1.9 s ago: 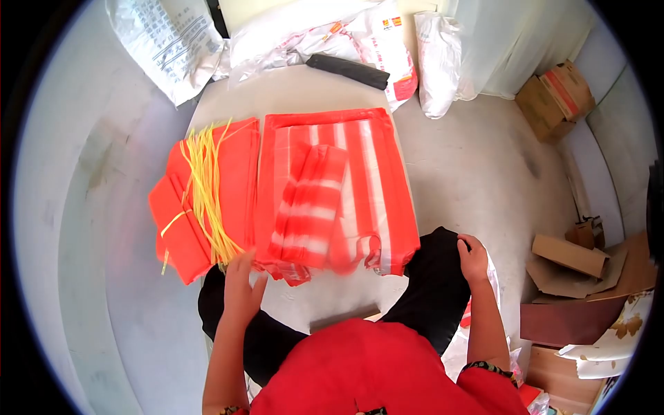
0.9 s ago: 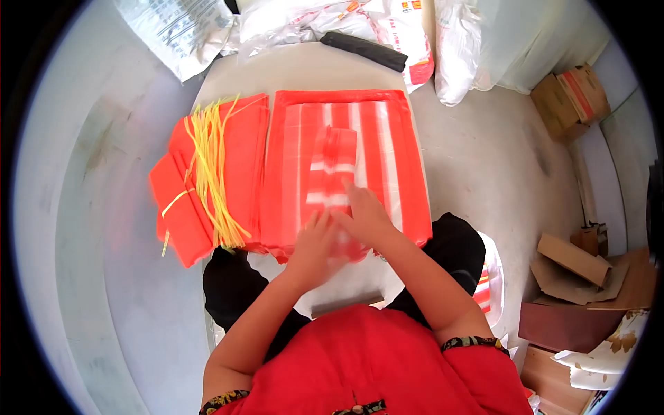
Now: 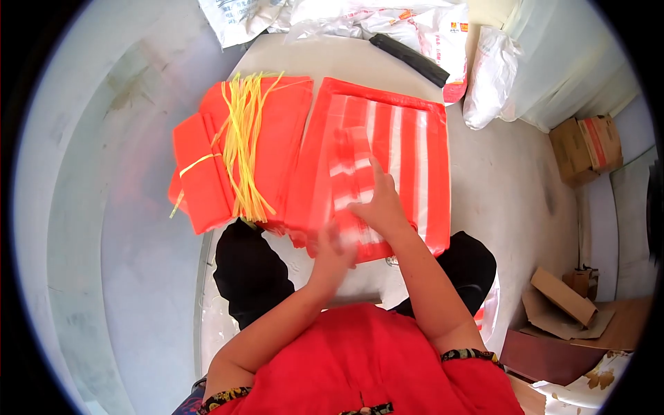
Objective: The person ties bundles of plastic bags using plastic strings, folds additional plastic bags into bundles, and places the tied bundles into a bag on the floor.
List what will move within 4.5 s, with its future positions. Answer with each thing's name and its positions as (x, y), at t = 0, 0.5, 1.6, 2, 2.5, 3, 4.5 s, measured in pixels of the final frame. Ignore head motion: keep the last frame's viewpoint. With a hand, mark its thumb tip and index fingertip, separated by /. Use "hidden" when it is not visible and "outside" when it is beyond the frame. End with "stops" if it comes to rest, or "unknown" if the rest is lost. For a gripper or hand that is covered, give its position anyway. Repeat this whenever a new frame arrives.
folded bundle of red-and-white striped plastic bags: (355, 193) (349, 206) (363, 212) (350, 216) (375, 218) (386, 201) (409, 210)
yellow plastic string: hidden hidden (282, 186) (314, 158) (327, 169) (360, 175) (383, 194)
left hand: (354, 246)/(336, 224) (355, 266)/(346, 237) (301, 226)/(305, 218) (344, 252)/(348, 244) (369, 218)/(366, 209) (380, 202)/(378, 186) (371, 198)/(373, 188)
right hand: (351, 207)/(375, 159) (344, 218)/(371, 169) (364, 210)/(378, 187) (355, 210)/(368, 187) (376, 224)/(398, 192) (434, 222)/(437, 204) (402, 191)/(394, 179)

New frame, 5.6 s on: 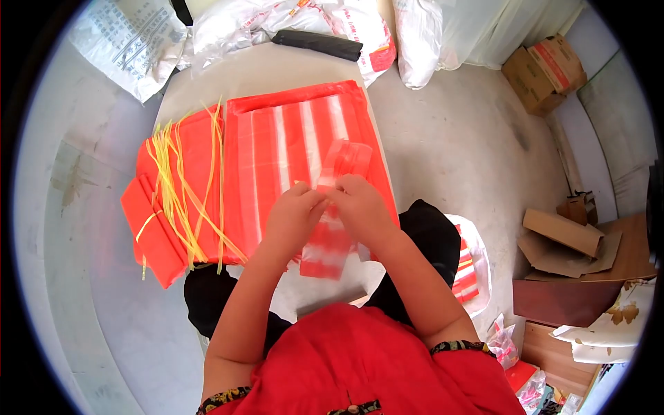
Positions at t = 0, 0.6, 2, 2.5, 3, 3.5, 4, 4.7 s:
yellow plastic string: (323, 194) (324, 201) (331, 192) (323, 190) (325, 206) (323, 208) (323, 205) (313, 211)
left hand: (322, 203)/(319, 201) (299, 200)/(288, 202) (317, 208)/(317, 206) (320, 213)/(321, 207) (321, 214)/(318, 214) (323, 214)/(319, 211) (320, 209)/(317, 210) (313, 231)/(315, 217)
right hand: (336, 206)/(331, 195) (351, 198)/(347, 192) (329, 204)/(327, 194) (327, 205)/(320, 199) (332, 219)/(337, 219) (338, 215)/(336, 208) (333, 215)/(337, 211) (336, 221)/(339, 197)

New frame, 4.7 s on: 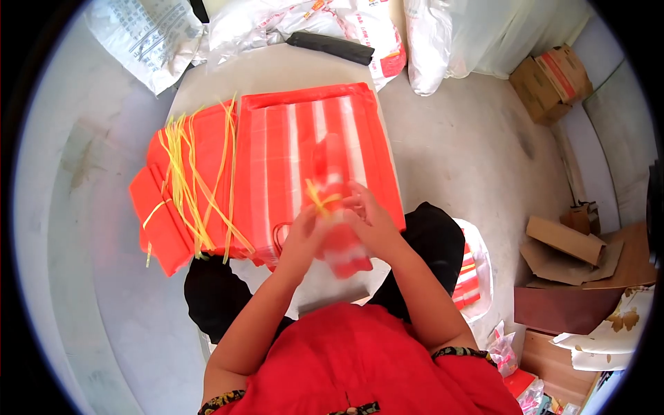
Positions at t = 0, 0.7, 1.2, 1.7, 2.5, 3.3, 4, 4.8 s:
folded bundle of red-and-white striped plastic bags: (335, 205) (332, 249) (342, 252) (421, 249) (473, 275) (465, 266) (467, 265) (478, 264)
yellow plastic string: (323, 202) (331, 243) (342, 245) (417, 240) (476, 266) (466, 265) (470, 265) (479, 266)
left hand: (322, 221)/(324, 209) (319, 252)/(329, 245) (319, 245)/(332, 243) (371, 263)/(380, 248) (350, 266)/(351, 265) (328, 269)/(329, 269) (314, 274)/(315, 277) (258, 302)/(253, 290)
right hand: (345, 211)/(348, 190) (348, 279)/(346, 246) (349, 281)/(349, 245) (433, 277)/(436, 232) (481, 292)/(483, 274) (478, 287)/(483, 282) (460, 272)/(474, 263) (455, 237)/(466, 225)

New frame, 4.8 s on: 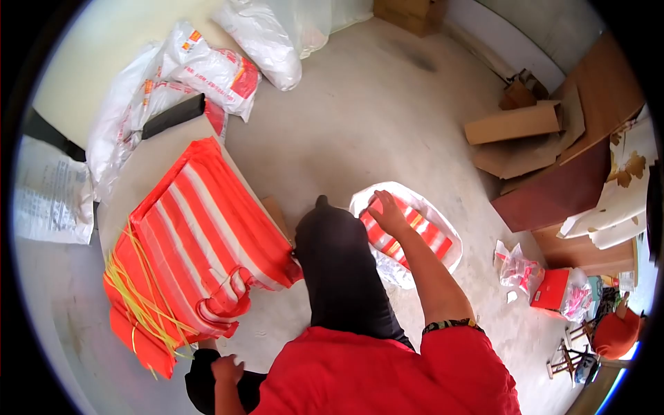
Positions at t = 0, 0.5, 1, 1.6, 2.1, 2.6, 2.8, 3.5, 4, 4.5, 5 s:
left hand: (242, 364)/(234, 356) (194, 393)/(194, 396) (191, 391)/(192, 394) (190, 391)/(191, 394) (189, 389)/(189, 392) (191, 389)/(190, 392) (194, 393)/(194, 395) (193, 392)/(193, 394) (193, 393)/(194, 394) (190, 391)/(190, 392) (180, 386)/(182, 392)
right hand: (368, 211)/(375, 191) (303, 231)/(304, 212) (300, 227)/(304, 208) (306, 226)/(310, 208) (313, 228)/(317, 220) (308, 228)/(314, 219) (310, 236)/(314, 220) (307, 229)/(312, 218) (307, 229)/(312, 219) (308, 228)/(315, 223) (311, 230)/(317, 223)

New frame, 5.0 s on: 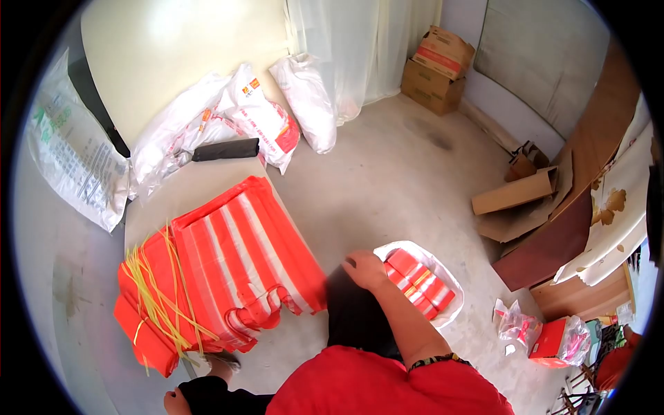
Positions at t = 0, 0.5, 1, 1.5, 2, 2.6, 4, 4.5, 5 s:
left hand: (174, 388)/(174, 395) (182, 358)/(178, 361) (200, 339)/(192, 339) (219, 324)/(212, 317) (216, 323)/(209, 315) (200, 312)/(193, 301) (202, 311)/(209, 308) (227, 310)/(223, 298) (234, 313)/(234, 297)
right hand: (346, 263)/(349, 260) (346, 262)/(349, 258) (340, 260)/(344, 255) (280, 286)/(275, 276) (241, 299)/(238, 282) (242, 290)/(241, 289) (220, 308)/(215, 299) (244, 290)/(243, 276) (262, 308)/(248, 303)

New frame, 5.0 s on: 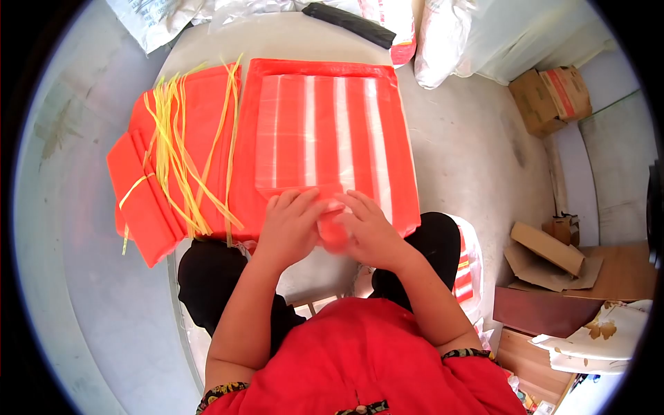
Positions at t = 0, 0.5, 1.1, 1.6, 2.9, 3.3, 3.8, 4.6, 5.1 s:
sheaf of flat red-and-white striped plastic bags: (321, 143) (321, 144) (324, 146) (326, 148) (325, 142) (324, 139) (325, 140) (319, 164) (314, 171)
left hand: (309, 223)/(323, 203) (312, 213)/(323, 200) (309, 214)/(322, 199) (312, 224)/(332, 210) (318, 214)/(328, 202) (316, 201)/(313, 191) (306, 209)/(312, 191) (272, 221)/(271, 209) (263, 215)/(261, 199)
right hand: (352, 234)/(340, 220) (359, 203)/(360, 187) (393, 195)/(403, 171) (393, 219)/(379, 208) (333, 194)/(329, 180) (339, 200)/(334, 190) (341, 210)/(333, 197) (352, 217)/(340, 208) (344, 190)/(344, 184)

